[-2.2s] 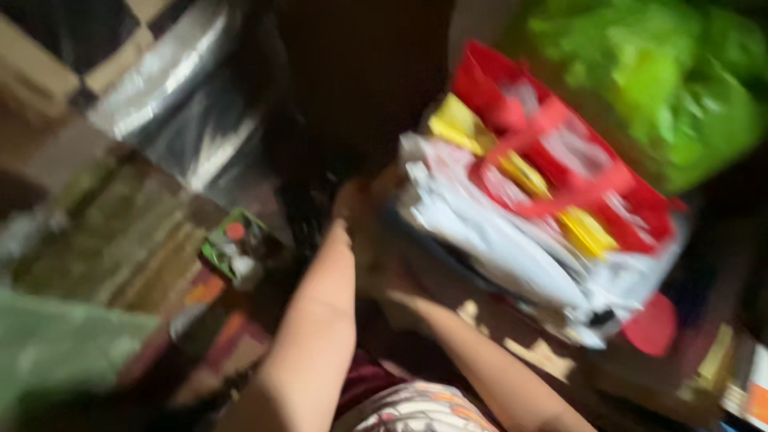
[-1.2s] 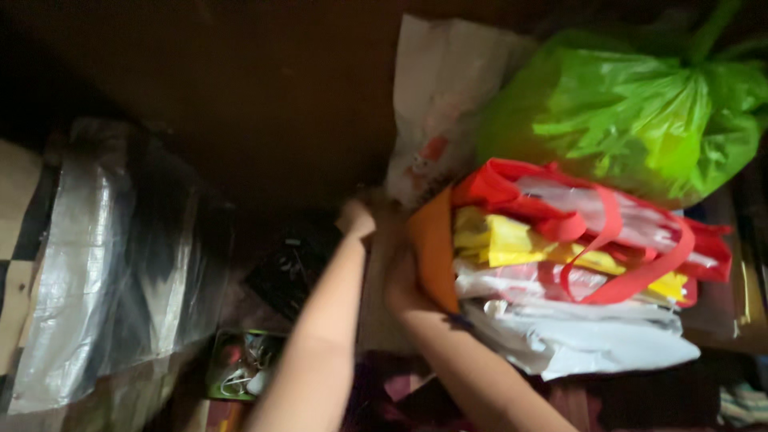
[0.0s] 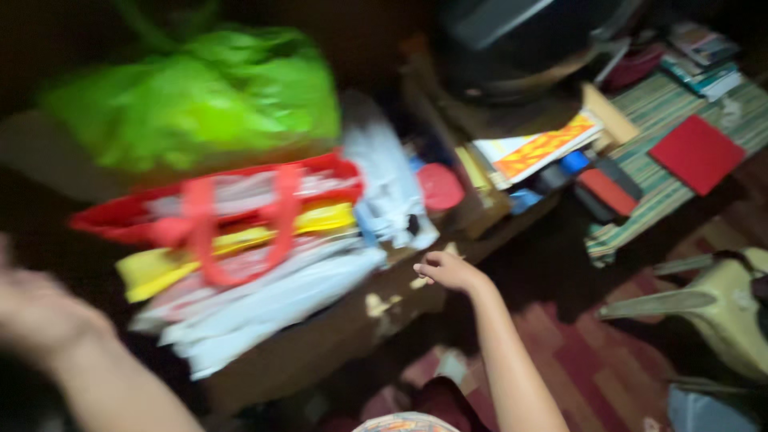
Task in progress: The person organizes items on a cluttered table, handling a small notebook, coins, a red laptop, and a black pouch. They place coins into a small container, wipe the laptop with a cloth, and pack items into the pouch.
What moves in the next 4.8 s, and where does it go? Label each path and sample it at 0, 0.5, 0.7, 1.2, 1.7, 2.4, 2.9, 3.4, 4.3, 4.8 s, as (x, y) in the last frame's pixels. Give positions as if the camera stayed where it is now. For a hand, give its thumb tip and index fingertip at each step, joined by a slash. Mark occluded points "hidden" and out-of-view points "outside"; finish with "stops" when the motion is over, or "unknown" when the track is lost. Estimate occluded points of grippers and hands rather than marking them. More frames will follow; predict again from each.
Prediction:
small square canvas painting: (613, 61) (613, 61) (613, 61) (613, 61) (613, 61) (613, 61) (618, 70) (715, 43) (632, 64) (610, 68)
left hand: (211, 185)/(190, 165) (462, 128)/(438, 119) (443, 141)/(421, 143) (609, 115)/(617, 87) (615, 197)/(585, 193) (629, 116)/(618, 111) (586, 90)/(577, 89) (660, 37)/(653, 42) (597, 83)/(590, 78) (587, 79)/(577, 76)
right hand: (415, 267)/(420, 273) (626, 118)/(619, 122) (613, 124)/(588, 131) (621, 147)/(608, 153) (651, 201)/(646, 210) (614, 117)/(610, 118) (610, 67)/(607, 60) (696, 16)/(691, 20) (642, 54)/(639, 50) (621, 60)/(619, 51)

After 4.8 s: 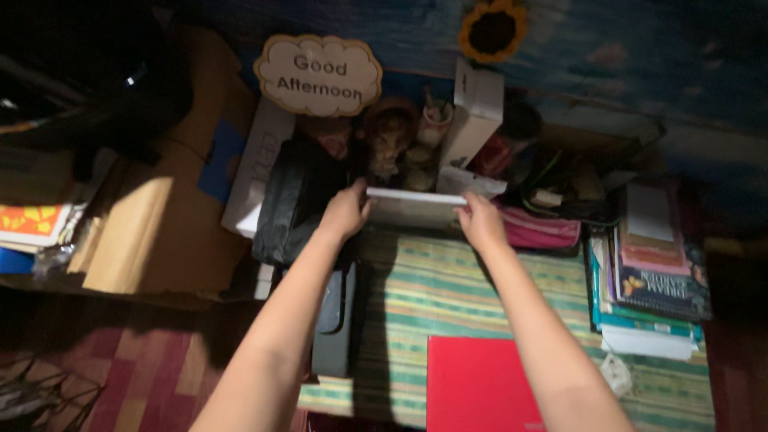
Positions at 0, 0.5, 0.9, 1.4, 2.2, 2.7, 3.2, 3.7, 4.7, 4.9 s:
red glasses case: (288, 352) (288, 352) (293, 322) (288, 296) stops
red laptop: (490, 386) (490, 386) (490, 386) (490, 386) (490, 386) (488, 386) (461, 298) (452, 288) (458, 286) (458, 286)
crumpled white cloth: (616, 374) (616, 374) (616, 374) (616, 374) (616, 374) (616, 374) (616, 374) (616, 374) (441, 404) (408, 377)
left hand: (372, 200)/(365, 188) (305, 262)/(299, 264) (305, 346)/(278, 316) (309, 318)/(299, 284) (410, 363)/(404, 356) (433, 363)/(414, 355) (414, 275)/(397, 268) (399, 279)/(384, 271) (445, 380)/(447, 383) (415, 357)/(416, 363)
right hand: (455, 212)/(463, 200) (470, 238)/(488, 218) (321, 315)/(347, 302) (319, 316)/(346, 288) (504, 372)/(500, 367) (547, 379)/(550, 373) (517, 300)/(522, 294) (570, 327)/(584, 315) (540, 424)/(556, 412) (554, 430)/(563, 412)

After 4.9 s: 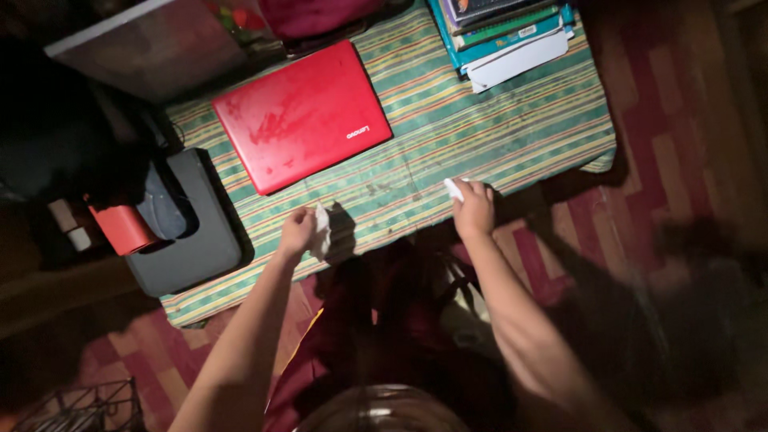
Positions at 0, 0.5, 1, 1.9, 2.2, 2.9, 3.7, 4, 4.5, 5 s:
crumpled white cloth: (319, 232) (380, 246) (397, 228) (352, 119) (411, 112) (554, 61) (471, 98) (396, 139) (250, 201) (255, 194)
small white card: (454, 190) (442, 220) (478, 250) (383, 175) (450, 166) (634, 42) hidden hidden hidden hidden
thin metal pin: hidden hidden (403, 205) hidden hidden hidden (494, 43) (393, 101) (231, 153) (214, 159)
left hand: (311, 211)/(319, 215) (381, 236)/(373, 227) (401, 212)/(397, 208) (371, 68)/(376, 59) (436, 68)/(440, 65) (553, 35)/(556, 35) (490, 54)/(487, 54) (394, 103)/(392, 106) (215, 168)/(221, 171) (211, 169)/(215, 169)
right hand: (455, 198)/(456, 178) (443, 221)/(454, 219) (479, 251)/(491, 250) (387, 178)/(388, 166) (444, 172)/(448, 165) (616, 59)/(625, 55) (505, 46)/(499, 47) (400, 88)/(396, 93) (238, 133)/(242, 138) (216, 145)/(214, 143)

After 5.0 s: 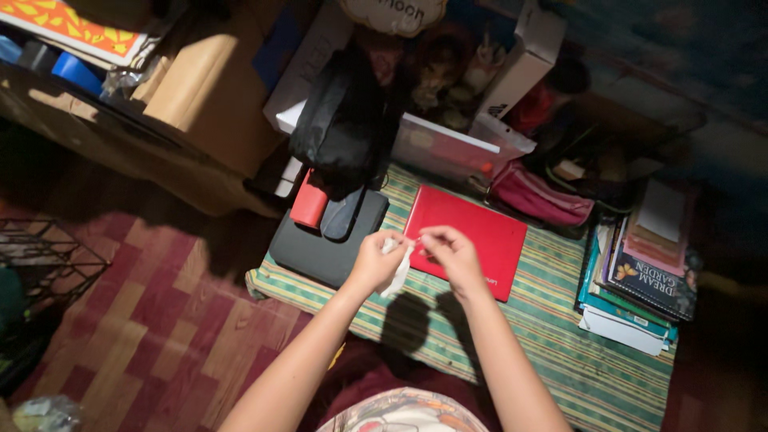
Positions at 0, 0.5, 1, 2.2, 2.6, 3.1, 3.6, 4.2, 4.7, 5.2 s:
crumpled white cloth: (396, 269) (386, 256) (317, 147) hidden hidden (465, 315) (469, 327) (389, 303) (379, 282) hidden
black zippered toiletry bag: (340, 120) (340, 120) (349, 113) (466, 313) (460, 302) (457, 303) (461, 309) stops
left hand: (408, 245)/(409, 246) (394, 227)/(396, 228) (333, 141)/(307, 125) (432, 300)/(451, 280) (480, 305)/(480, 285) (517, 321)/(517, 316) (517, 313)/(509, 300) (389, 274)/(387, 278) (386, 276)/(376, 270) (412, 293)/(409, 278)
right hand: (429, 239)/(426, 235) (433, 231)/(430, 232) (473, 239)/(473, 239) (509, 316)/(499, 315) (506, 317)/(508, 328) (516, 317)/(514, 318) (508, 322)/(512, 327) (502, 321)/(502, 314) (472, 320)/(478, 303) (466, 314)/(473, 297)

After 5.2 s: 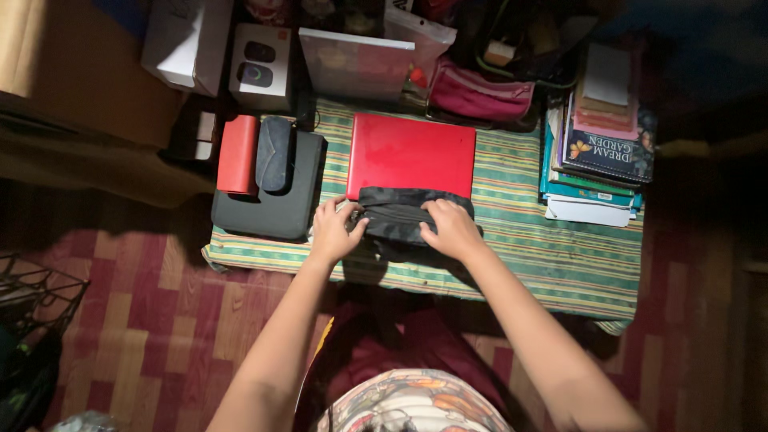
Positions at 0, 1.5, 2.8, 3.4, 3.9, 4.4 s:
black zippered toiletry bag: (408, 218) (445, 321) stops
gray zippered cable organizer case: hidden (423, 190) (412, 80) (437, 88) (440, 172) (470, 116)
left hand: (365, 222)/(358, 208) (406, 143)/(449, 173) (370, 74)/(414, 63) (399, 54)/(455, 70) (419, 131)/(454, 142) (466, 91)/(430, 60)
right hand: (420, 228)/(424, 210) (498, 109)/(468, 131) (460, 150)/(466, 141) (513, 91)/(520, 82) (483, 80)/(466, 74) (498, 109)/(483, 98)

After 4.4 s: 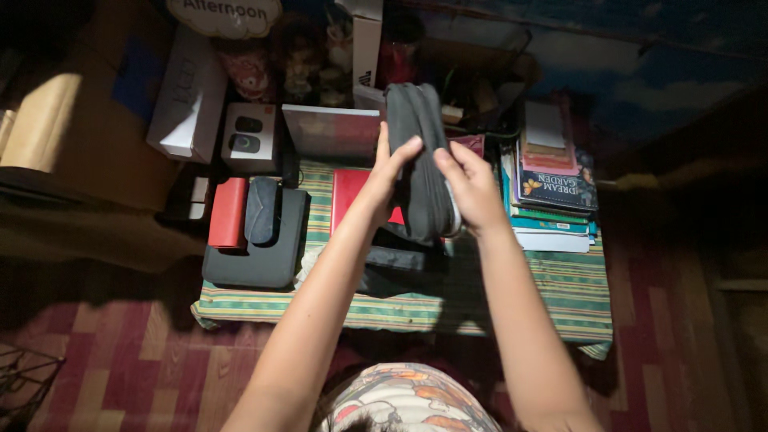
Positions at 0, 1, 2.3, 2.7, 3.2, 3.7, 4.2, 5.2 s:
gray zippered cable organizer case: (421, 162) (411, 178) (413, 153) (411, 151) (400, 143) (405, 177) (418, 170) (421, 254)
left hand: (413, 143)/(387, 123) (323, 136)/(362, 124) (363, 168)/(383, 153) (360, 163)/(377, 147) (362, 158)/(374, 141) (361, 147)/(366, 126) (418, 173)/(383, 118) (409, 253)/(439, 196)
right hand: (440, 155)/(430, 148) (503, 197)/(484, 183) (452, 187)/(445, 181) (412, 184)/(417, 175) (462, 205)/(486, 174) (498, 183)/(494, 174) (437, 173)/(430, 142) (468, 152)/(461, 137)

